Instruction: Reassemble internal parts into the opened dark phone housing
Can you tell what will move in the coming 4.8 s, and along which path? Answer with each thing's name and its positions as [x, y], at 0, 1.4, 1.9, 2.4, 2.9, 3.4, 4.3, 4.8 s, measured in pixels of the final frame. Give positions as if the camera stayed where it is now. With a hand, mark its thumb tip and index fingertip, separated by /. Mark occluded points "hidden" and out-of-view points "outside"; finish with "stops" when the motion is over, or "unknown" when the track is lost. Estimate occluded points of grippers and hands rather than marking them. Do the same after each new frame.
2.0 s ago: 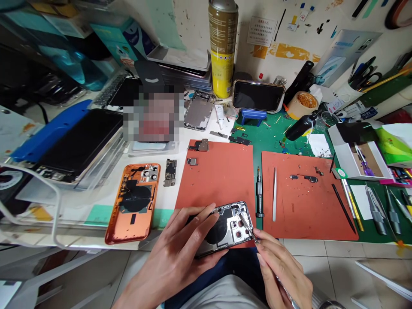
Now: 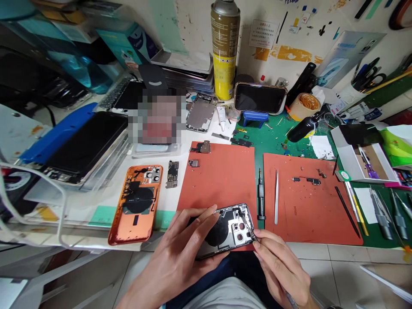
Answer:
opened dark phone housing: [220, 232] [219, 231] [222, 229] [224, 237] [225, 237] [226, 237] [229, 255] [229, 267]
thin metal pry tool: [273, 273] [276, 267] [320, 271] [266, 231] [267, 236] [267, 248] [289, 261] hidden
left hand: [219, 243]/[221, 213] [219, 243]/[219, 217] [221, 242]/[221, 222] [226, 248]/[227, 236] [225, 248]/[227, 237] [227, 248]/[227, 234] [213, 274]/[199, 229] [211, 241]/[247, 248]
right hand: [263, 253]/[253, 246] [266, 253]/[255, 250] [320, 261]/[294, 271] [246, 226]/[242, 223] [243, 227]/[240, 236] [248, 235]/[241, 234] [262, 243]/[248, 237] [268, 271]/[256, 263]

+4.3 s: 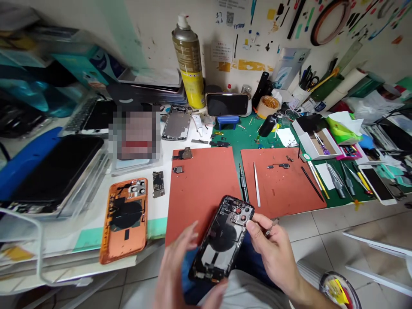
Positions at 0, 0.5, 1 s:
opened dark phone housing: [222, 239] [223, 249] [229, 249]
left hand: [210, 257]/[191, 222] [205, 232]/[237, 230] [212, 237]/[232, 225]
right hand: [247, 221]/[237, 222] [255, 242]/[242, 235] [255, 238]/[238, 226]

